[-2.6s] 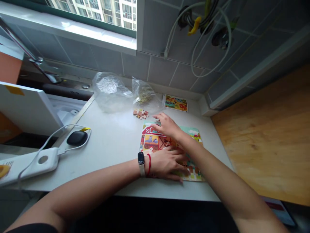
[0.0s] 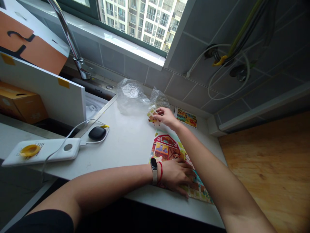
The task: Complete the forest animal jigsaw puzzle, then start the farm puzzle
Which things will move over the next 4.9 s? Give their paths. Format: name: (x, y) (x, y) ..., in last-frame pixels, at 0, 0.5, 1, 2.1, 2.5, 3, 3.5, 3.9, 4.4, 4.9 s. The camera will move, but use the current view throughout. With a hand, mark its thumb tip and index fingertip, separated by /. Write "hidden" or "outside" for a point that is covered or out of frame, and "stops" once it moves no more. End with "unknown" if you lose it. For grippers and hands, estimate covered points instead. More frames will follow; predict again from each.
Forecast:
fence-pattern puzzle piece: (152, 111) (187, 144) (200, 163) (209, 195) (211, 196) stops
cow-pattern puzzle piece: (155, 120) (191, 155) (203, 166) (198, 162) (198, 162) (199, 162) (202, 165) (202, 165) (200, 176) (198, 175)
left hand: (189, 200)/(197, 187) (189, 198)/(196, 188) (190, 200)/(197, 190) (190, 200)/(199, 191) (190, 200)/(198, 191) (190, 200)/(197, 189) (189, 165)/(194, 169) (190, 171)/(193, 173) (190, 190)/(200, 184) (191, 193)/(199, 183)
right hand: (153, 116)/(154, 114) (187, 140)/(184, 141) (202, 156)/(195, 157) (206, 188)/(210, 190) (207, 190)/(215, 190) (199, 167)/(199, 155) (205, 166)/(202, 160) (203, 173)/(200, 160) (201, 185)/(198, 177) (201, 184)/(196, 175)

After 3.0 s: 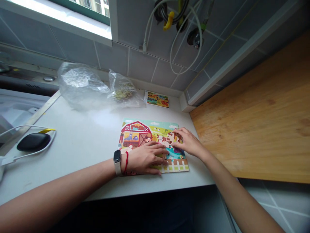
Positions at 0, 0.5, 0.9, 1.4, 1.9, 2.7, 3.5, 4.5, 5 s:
cow-pattern puzzle piece: (172, 139) (173, 141) (173, 142) (171, 152) (171, 151) (171, 152) (170, 152) (179, 154) (174, 157)
left hand: (162, 176)/(169, 164) (158, 146)/(163, 147) (160, 150)/(164, 151) (161, 168)/(170, 159) (162, 170)/(170, 158) (162, 171)/(171, 158) (162, 168)/(168, 161) stops
right hand: (172, 144)/(171, 133) (176, 141)/(174, 136) (175, 148)/(171, 137) (173, 159)/(170, 153) (174, 158)/(170, 152) (176, 154)/(169, 146) (175, 159)/(173, 150) (180, 154)/(181, 152) (175, 153)/(178, 153)

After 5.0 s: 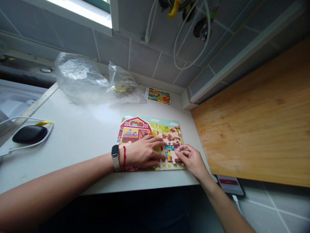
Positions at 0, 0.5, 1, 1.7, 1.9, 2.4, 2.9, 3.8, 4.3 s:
cow-pattern puzzle piece: (174, 155) (172, 151) (172, 151) (179, 149) (179, 149) (180, 149) (181, 149) (185, 147) (179, 149)
right hand: (175, 151)/(178, 151) (172, 147)/(175, 147) (172, 146)/(174, 147) (176, 143)/(174, 144) (176, 143)/(173, 142) (180, 147)/(182, 144) (181, 146)/(182, 142) (188, 145)/(187, 142) (180, 145)/(177, 145)

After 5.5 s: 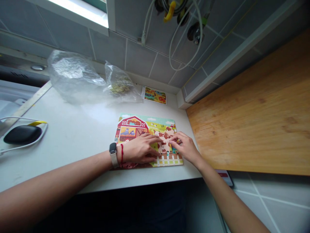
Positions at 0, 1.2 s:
left hand: (157, 161)/(159, 158) (157, 153)/(159, 154)
right hand: (169, 141)/(170, 142) (184, 146)/(182, 147)

